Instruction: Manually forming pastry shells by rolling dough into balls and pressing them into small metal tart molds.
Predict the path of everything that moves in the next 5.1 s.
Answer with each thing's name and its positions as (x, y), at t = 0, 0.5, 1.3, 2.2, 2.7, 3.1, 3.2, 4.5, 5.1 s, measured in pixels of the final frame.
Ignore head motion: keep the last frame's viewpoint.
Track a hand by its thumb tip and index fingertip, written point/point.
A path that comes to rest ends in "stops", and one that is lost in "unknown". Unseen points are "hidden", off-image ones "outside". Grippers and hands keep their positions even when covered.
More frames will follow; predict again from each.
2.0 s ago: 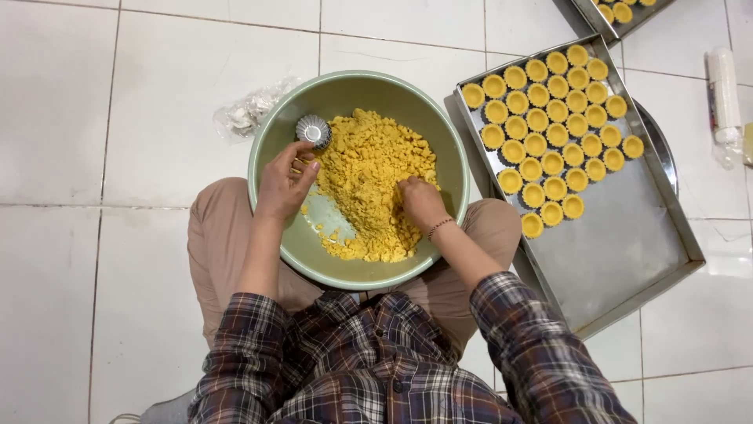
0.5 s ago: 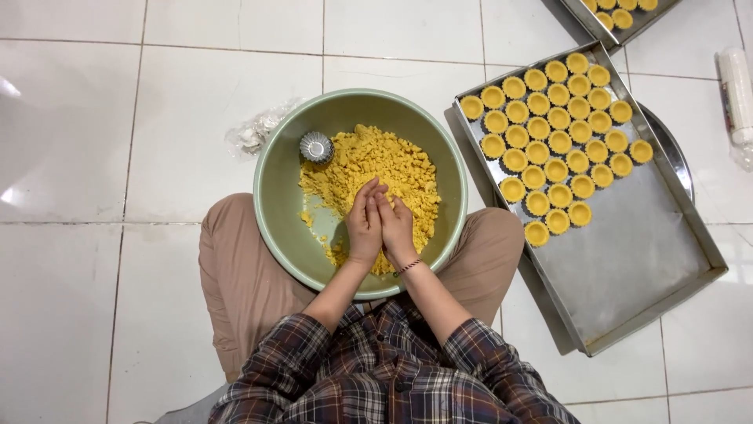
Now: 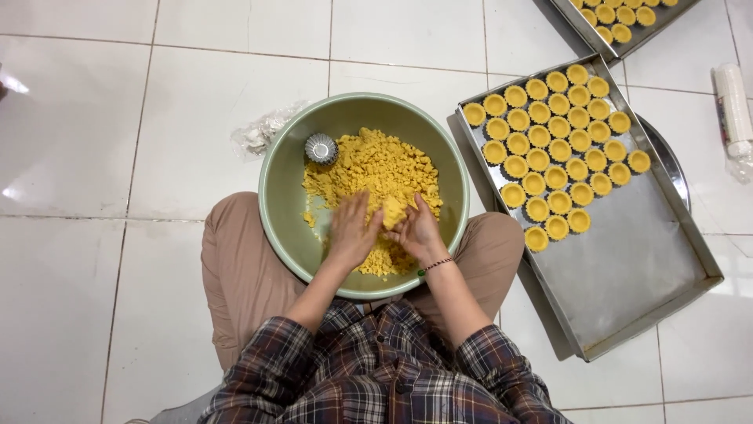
small fluted metal tart mold: (320, 147) (320, 147) (320, 147) (332, 156) (331, 155) (348, 209) (348, 216) (346, 204) (352, 199)
lump of yellow pastry dough: (393, 211) (381, 216) (398, 205) (409, 199) (405, 191) (410, 195) (411, 197) (367, 194) (353, 197)
left hand: (384, 206)/(370, 191) (385, 221)/(387, 206) (341, 180)/(334, 155) (320, 149)/(328, 145) (319, 148)/(325, 145) (358, 195)/(351, 195) (359, 203)/(353, 200) (328, 191)/(346, 191) (345, 195)/(348, 185)
right hand: (418, 192)/(398, 204) (387, 188)/(382, 203) (396, 174)/(395, 185) (413, 170)/(413, 183) (416, 173)/(398, 174) (412, 169)/(414, 180) (415, 164)/(417, 183) (348, 203)/(352, 179) (357, 199)/(359, 189)

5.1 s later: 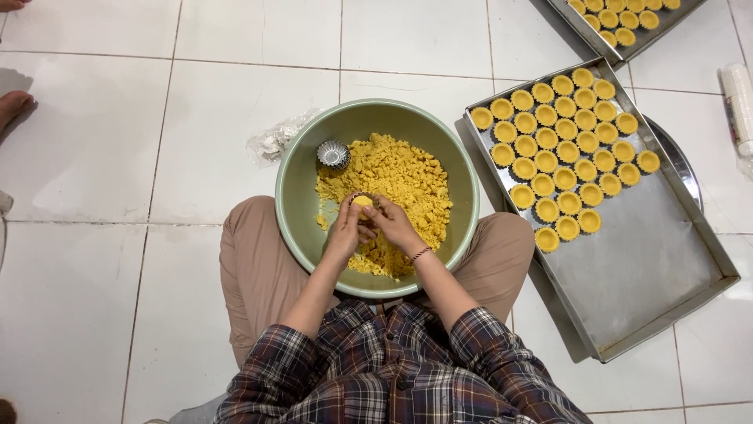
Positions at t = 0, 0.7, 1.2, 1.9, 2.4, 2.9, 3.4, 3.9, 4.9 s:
small fluted metal tart mold: (361, 206) (376, 206) (375, 207) (373, 211) (371, 212) (370, 212) (371, 210) (371, 215) hidden
lump of yellow pastry dough: (362, 204) (377, 205) (374, 205) (373, 210) stops
left hand: (354, 203)/(357, 192) (372, 215)/(366, 197) (371, 218)/(370, 193) (369, 217)/(368, 192) (365, 221)/(368, 199) stops
right hand: (366, 206)/(369, 197) (375, 208)/(372, 198) (376, 212)/(372, 203) (375, 217)/(372, 204) (374, 218)/(373, 206) (376, 220)/(370, 210) (375, 218)/(371, 208) (374, 224)/(370, 210) (377, 224)/(377, 213)

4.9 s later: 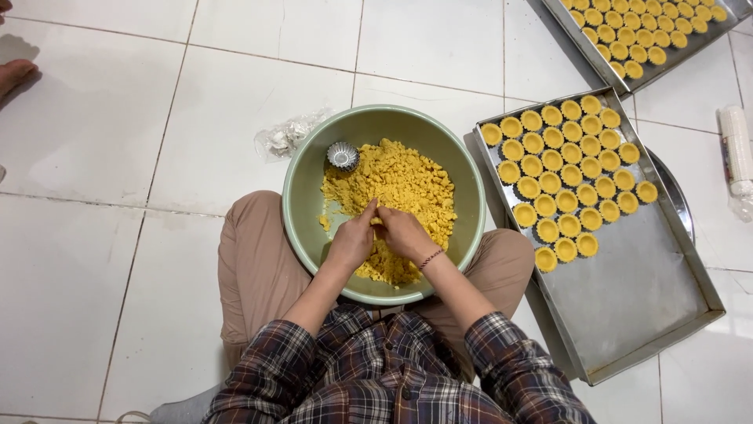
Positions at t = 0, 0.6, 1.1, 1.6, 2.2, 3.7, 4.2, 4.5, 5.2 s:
small fluted metal tart mold: hidden hidden (379, 221) (387, 214) (387, 213) (391, 213) (394, 201) stops
lump of yellow pastry dough: (375, 220) (377, 221) (379, 222) (386, 215) (387, 215) (390, 215) (394, 201) stops
left hand: (367, 227)/(373, 197) (368, 229)/(373, 207) (373, 231)/(374, 218) (379, 222)/(379, 208) (376, 220)/(384, 198) (378, 219)/(385, 192) (386, 209)/(390, 185) (385, 206)/(392, 182) (385, 208)/(385, 183)
right hand: (380, 229)/(380, 219) (386, 228)/(378, 220) (387, 224)/(383, 220) (389, 216)/(391, 217) (388, 215)/(393, 219) (394, 213)/(396, 218) (395, 202)/(394, 211) stops

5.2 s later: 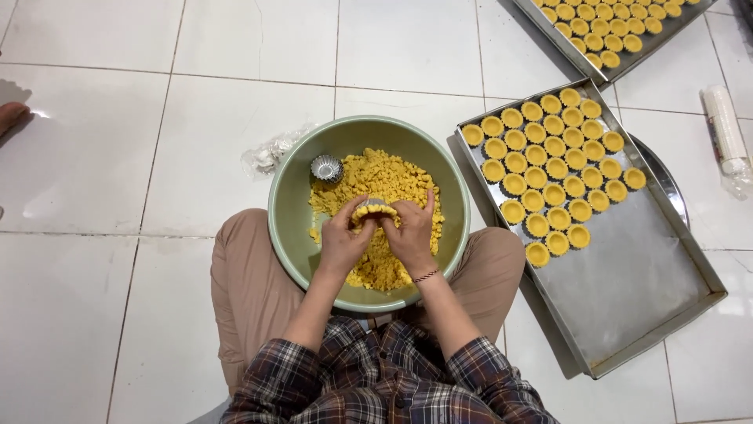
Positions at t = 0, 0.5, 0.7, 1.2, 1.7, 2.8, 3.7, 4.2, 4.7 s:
small fluted metal tart mold: (374, 207) (380, 207) (380, 211) (380, 231) (370, 232) (371, 245) (371, 240) hidden hidden
lump of yellow pastry dough: (374, 210) (380, 208) (380, 208) (380, 231) (370, 232) (371, 245) (371, 239) hidden hidden
left hand: (368, 217)/(367, 192) (376, 215)/(374, 197) (369, 218)/(370, 197) (372, 235)/(372, 219) (373, 244)/(376, 217) (372, 253)/(383, 236) (371, 229)/(363, 226) (375, 240)/(382, 235) (372, 225)/(383, 224)
right hand: (377, 208)/(382, 215) (382, 207)/(383, 211) (379, 210)/(381, 213) (348, 304)/(322, 268) (378, 234)/(383, 202) (390, 221)/(389, 196) (337, 292)/(329, 240) (344, 282)/(336, 236) (342, 273)/(334, 229)

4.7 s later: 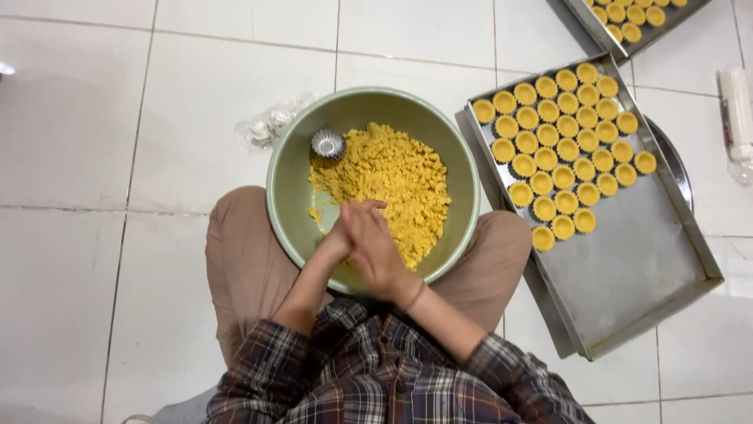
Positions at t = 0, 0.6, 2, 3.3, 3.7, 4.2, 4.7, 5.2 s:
small fluted metal tart mold: hidden (373, 220) (373, 227) (381, 234) (377, 228) (379, 225) stops
lump of yellow pastry dough: hidden (373, 219) (373, 227) (381, 234) (377, 228) (379, 225) stops
left hand: (376, 204)/(387, 203) (377, 230)/(383, 210) (375, 217)/(368, 197) (383, 235)/(384, 200) (378, 232)/(375, 192) (378, 232)/(378, 189) (378, 239)/(382, 198) (381, 237)/(384, 196)
right hand: (345, 254)/(338, 208) (387, 209)/(386, 178) (390, 201)/(393, 174) (378, 226)/(381, 221) (379, 219)/(381, 215) (377, 222)/(384, 216) (377, 226)/(382, 217) (381, 221)/(387, 215)

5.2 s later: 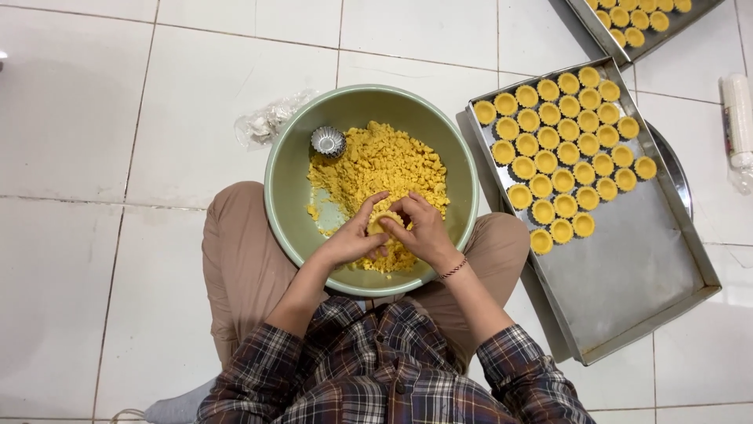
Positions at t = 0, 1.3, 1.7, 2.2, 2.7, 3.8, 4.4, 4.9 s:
left hand: (382, 235)/(387, 194) (373, 212)/(387, 193) (381, 231)/(388, 215) (380, 231)/(383, 216) (382, 223)/(387, 208) (394, 207)/(387, 223) (377, 222)/(387, 211) (379, 228)/(385, 215)
right hand: (383, 219)/(389, 214) (388, 219)/(391, 212) (362, 242)/(358, 202) (375, 229)/(377, 189) (374, 232)/(372, 193) (362, 229)/(368, 194) (377, 229)/(381, 191) (365, 251)/(354, 213)

